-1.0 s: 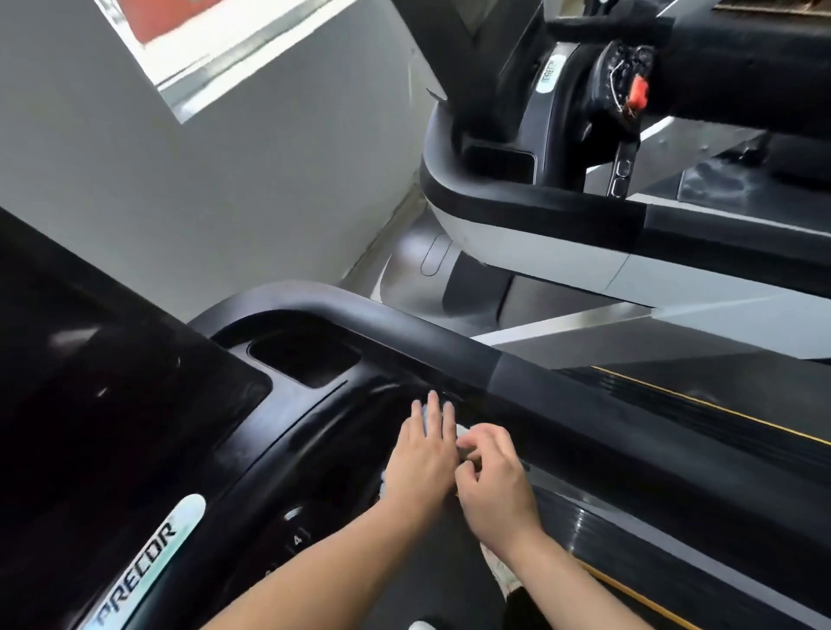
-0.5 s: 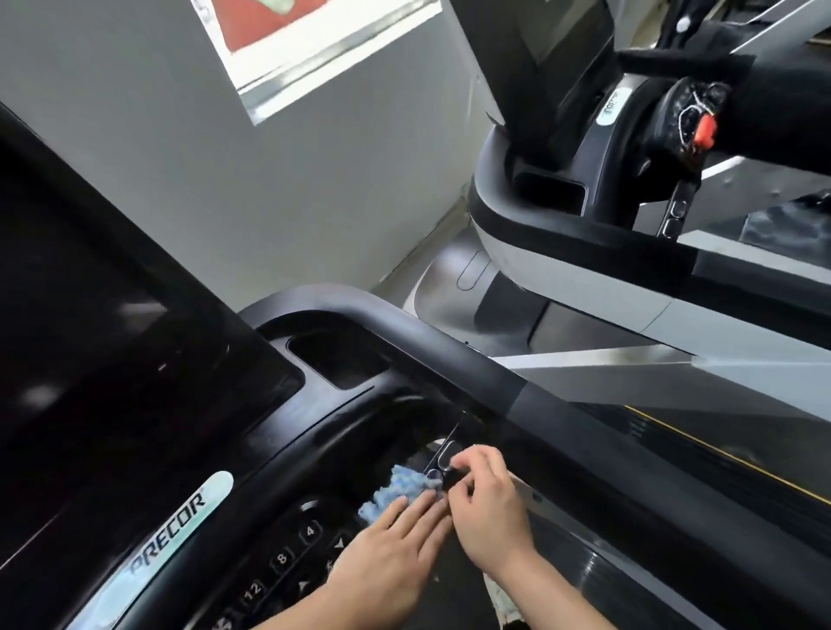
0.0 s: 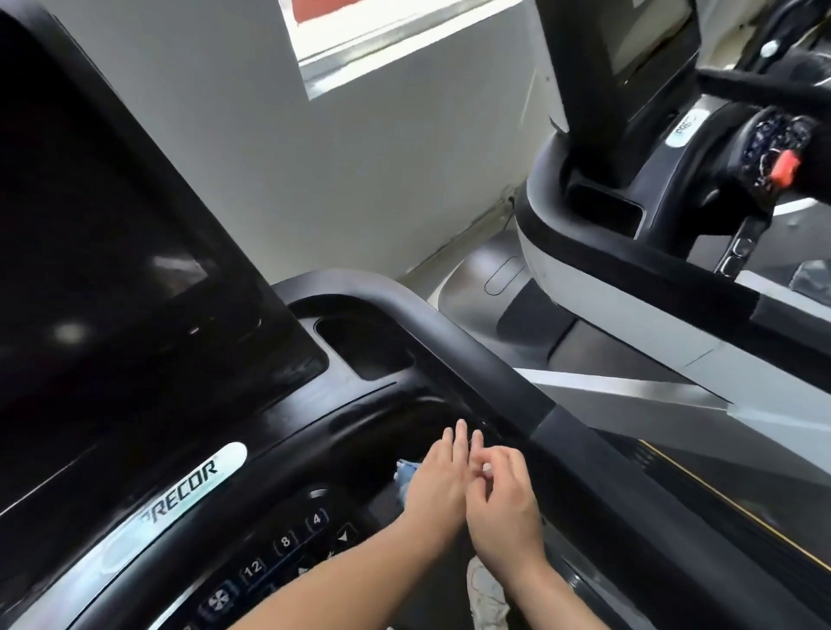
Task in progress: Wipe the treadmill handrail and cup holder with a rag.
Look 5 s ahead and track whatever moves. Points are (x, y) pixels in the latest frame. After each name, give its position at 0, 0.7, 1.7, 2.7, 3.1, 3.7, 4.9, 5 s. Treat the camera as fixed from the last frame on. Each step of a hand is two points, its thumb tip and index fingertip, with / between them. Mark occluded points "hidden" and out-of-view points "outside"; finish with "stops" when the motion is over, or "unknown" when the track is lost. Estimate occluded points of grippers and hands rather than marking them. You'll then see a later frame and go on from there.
blue zigzag-patterned rag: (413, 478) (436, 474) (308, 463) (439, 412) (394, 376) (394, 384) (474, 369) (490, 382)
left hand: (473, 477)/(474, 429) (364, 565)/(373, 536) (311, 498)/(304, 461) (339, 484)/(328, 461) (344, 478)/(328, 453) (331, 459)/(317, 436) (382, 445)/(366, 422) (385, 443)/(370, 420)
right hand: (479, 479)/(469, 471) (460, 469)/(465, 462) (305, 476)/(296, 489) (458, 458)/(450, 421) (412, 414)/(388, 385) (406, 402)/(391, 393) (473, 398)/(488, 350) (491, 412)/(508, 367)

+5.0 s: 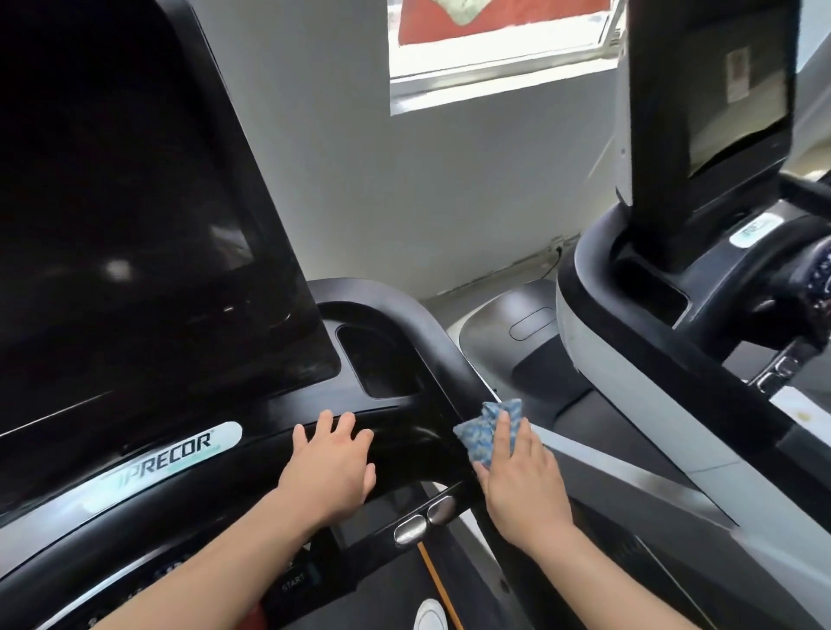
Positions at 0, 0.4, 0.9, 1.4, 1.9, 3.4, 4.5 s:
blue zigzag-patterned rag: (491, 433) (484, 459) (420, 450) (348, 438) (279, 489) outside outside
left hand: (372, 464)/(365, 436) (419, 456)/(421, 430) (401, 422)/(396, 417) (299, 421)/(296, 396) (230, 474)/(221, 429) outside/(359, 614) outside/(620, 620)
right hand: (484, 463)/(513, 423) (492, 459)/(485, 479) (441, 431)/(420, 429) (349, 440)/(346, 405) (291, 466)/(288, 439) outside (725, 580)/(699, 600)

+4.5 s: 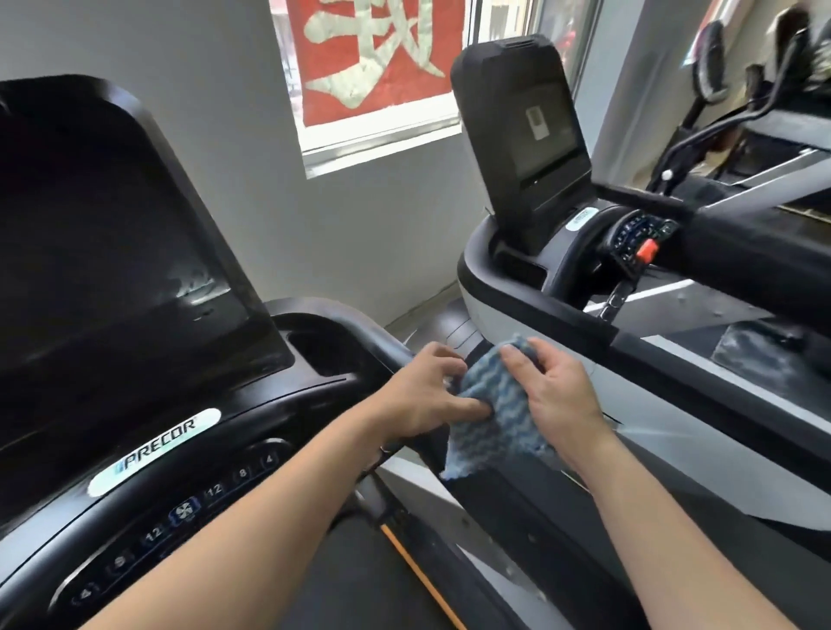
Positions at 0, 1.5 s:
blue zigzag-patterned rag: (496, 410) (520, 466)
left hand: (495, 410)/(476, 397) (492, 438)/(517, 428)
right hand: (507, 345)/(503, 364) (523, 484)/(540, 444)

